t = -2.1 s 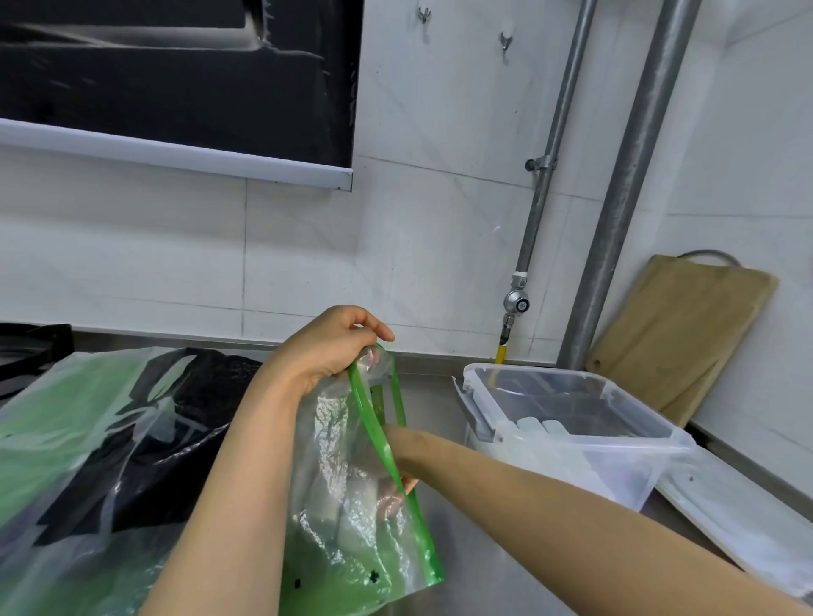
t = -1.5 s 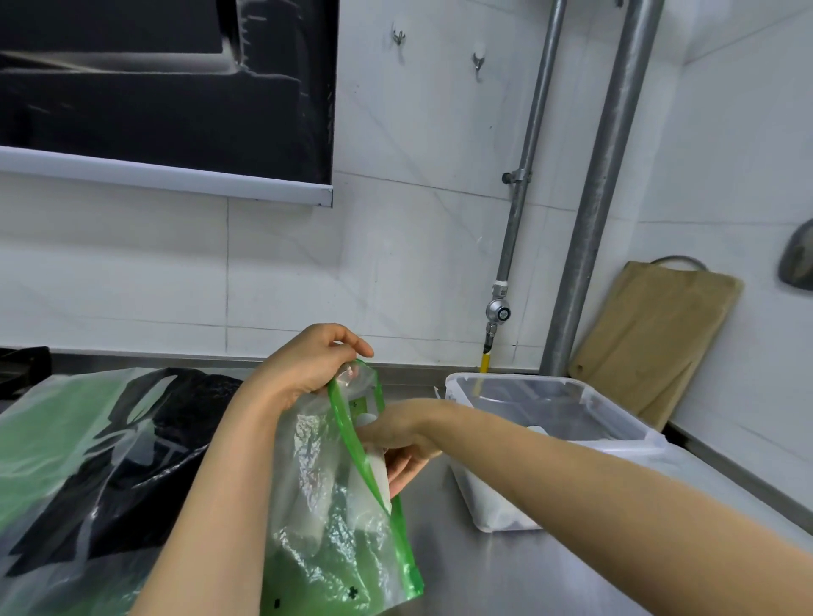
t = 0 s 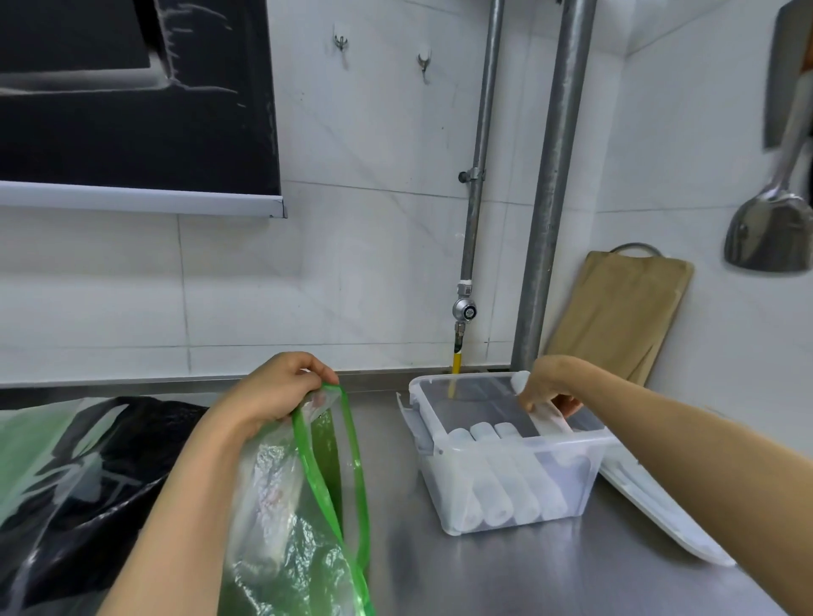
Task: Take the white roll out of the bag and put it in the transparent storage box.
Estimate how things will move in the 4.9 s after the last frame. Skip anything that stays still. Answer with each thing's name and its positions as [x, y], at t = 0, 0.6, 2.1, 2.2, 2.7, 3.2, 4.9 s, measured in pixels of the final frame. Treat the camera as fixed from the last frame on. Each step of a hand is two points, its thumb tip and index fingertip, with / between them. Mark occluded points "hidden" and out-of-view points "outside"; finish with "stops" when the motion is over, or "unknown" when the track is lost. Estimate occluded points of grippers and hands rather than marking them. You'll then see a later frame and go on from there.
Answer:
clear zip bag with green trim: [292, 514] [293, 521] [288, 523] [288, 522] [284, 512] [277, 507] [288, 521]
white roll: [544, 413] [550, 451] [554, 470] stops
left hand: [317, 376]/[338, 381] [315, 380]/[338, 382] [318, 379]/[338, 384] [318, 379]/[337, 382] [309, 360]/[327, 368] [291, 345]/[309, 357] [297, 345]/[315, 353]
right hand: [524, 406]/[542, 403] [531, 424]/[531, 406] [535, 422]/[521, 408] [539, 425]/[524, 407] [485, 383]/[485, 375] [402, 371]/[391, 369] [281, 485]/[278, 502]

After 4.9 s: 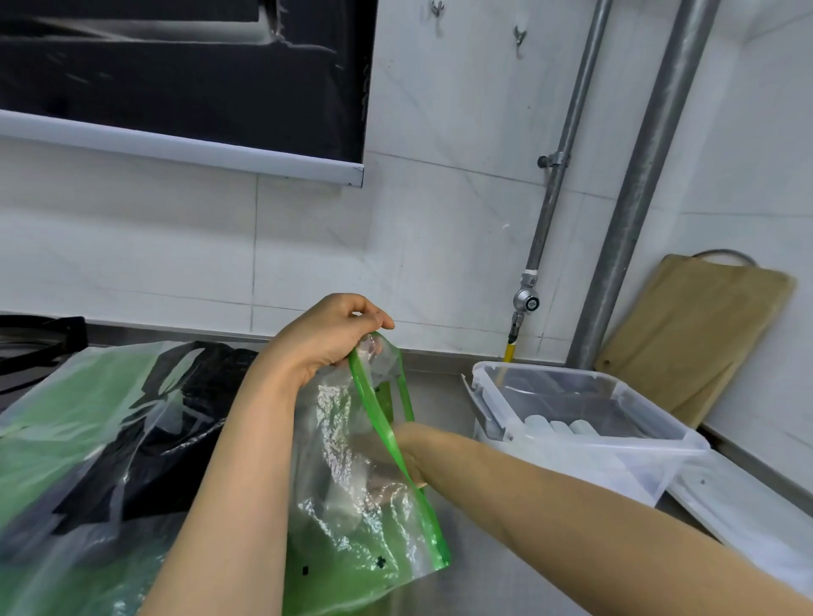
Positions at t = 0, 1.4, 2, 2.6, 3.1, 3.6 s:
clear zip bag with green trim: [361, 483] [359, 463] stops
white roll: [346, 457] [550, 379] [524, 421] [516, 441] stops
left hand: [380, 313]/[394, 324] [391, 332]/[403, 346] [392, 332]/[405, 346] [391, 331]/[404, 344] [388, 329]/[402, 340] [384, 321]/[398, 334]
right hand: [344, 447]/[342, 463] [508, 371]/[546, 378] [495, 388]/[522, 419] [502, 413]/[517, 413] [496, 402]/[511, 418] [490, 363]/[501, 380]

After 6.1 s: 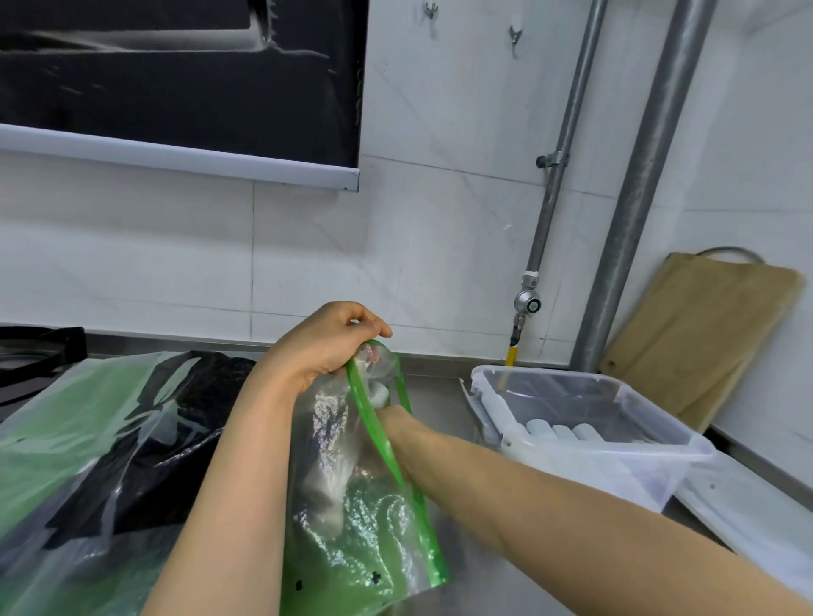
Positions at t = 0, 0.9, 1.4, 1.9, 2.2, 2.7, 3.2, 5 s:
white roll: [373, 425] [532, 361] [564, 397] [556, 436] [547, 448] [547, 453] stops
left hand: [377, 319]/[391, 332] [393, 334]/[404, 348] [395, 336]/[406, 349] [394, 337]/[405, 349] [395, 335]/[405, 349] [393, 333]/[404, 346] [387, 326]/[398, 340] [380, 317]/[394, 328]
right hand: [333, 405]/[340, 427] [492, 327]/[504, 345] [543, 381]/[531, 390] [522, 411]/[538, 419] [528, 414]/[536, 418] [530, 421]/[542, 422] [525, 383]/[533, 392] unknown

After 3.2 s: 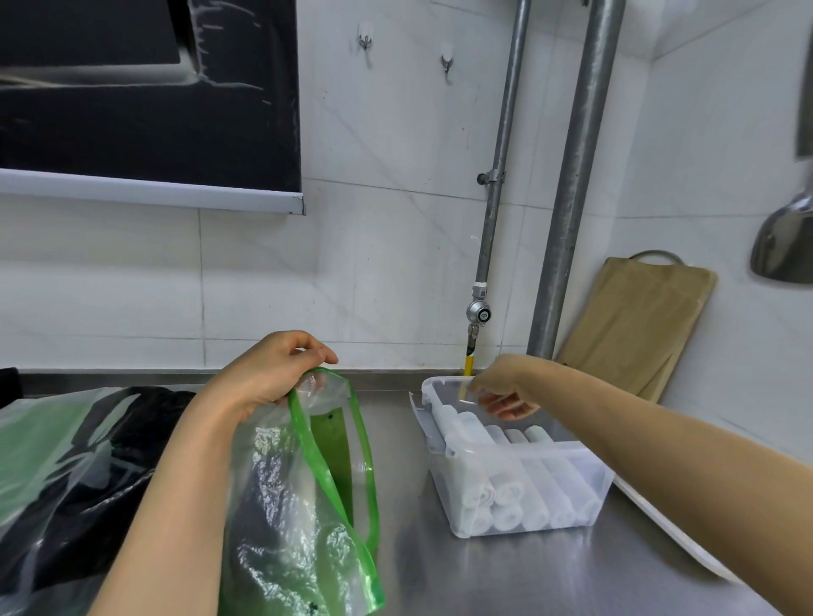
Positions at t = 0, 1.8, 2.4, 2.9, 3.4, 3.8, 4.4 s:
white roll: hidden hidden [300, 484] [379, 419] [472, 383] [510, 410] [517, 444]

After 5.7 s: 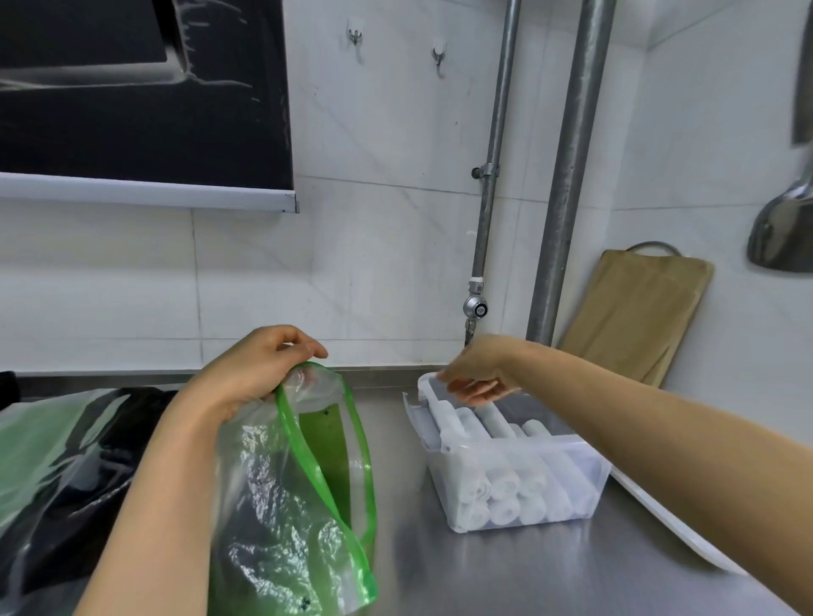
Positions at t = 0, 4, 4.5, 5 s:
white roll: hidden [264, 504] [344, 458] [441, 390]
left hand: [315, 340]/[330, 353] [298, 331]/[315, 343] [309, 342]/[323, 355] [325, 352]/[338, 366]
right hand: [439, 378]/[449, 386] [271, 473]/[267, 484] [329, 435]/[335, 437] [425, 370]/[435, 372]

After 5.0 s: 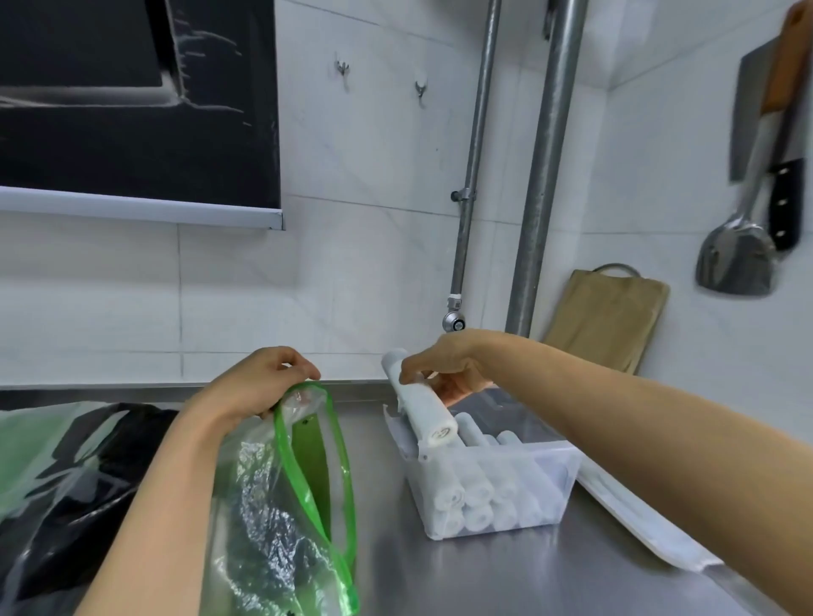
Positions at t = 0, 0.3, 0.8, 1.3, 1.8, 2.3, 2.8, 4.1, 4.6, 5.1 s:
clear zip bag with green trim: [277, 513] [279, 505] [280, 503] [279, 504] [279, 508] [277, 507] [272, 512] [264, 519] [262, 527] [268, 527]
white roll: [419, 400] [474, 393] [513, 421] [512, 448] [511, 463] [495, 446] stops
white roll: hidden hidden hidden hidden hidden hidden [211, 569] [211, 569] [241, 537] [264, 513]
left hand: [310, 365]/[322, 379] [317, 369]/[322, 380] [322, 370]/[324, 382] [319, 370]/[324, 382] [318, 369]/[324, 380] [313, 365]/[319, 376] [305, 356]/[311, 367] [280, 343]/[294, 352] [289, 351]/[296, 355] [293, 354]/[299, 357]
right hand: [404, 382]/[414, 384] [458, 379]/[467, 378] [493, 404]/[506, 405] [495, 436]/[504, 434] [496, 440]/[504, 435] [492, 406]/[500, 414] [423, 382]/[421, 393] unknown

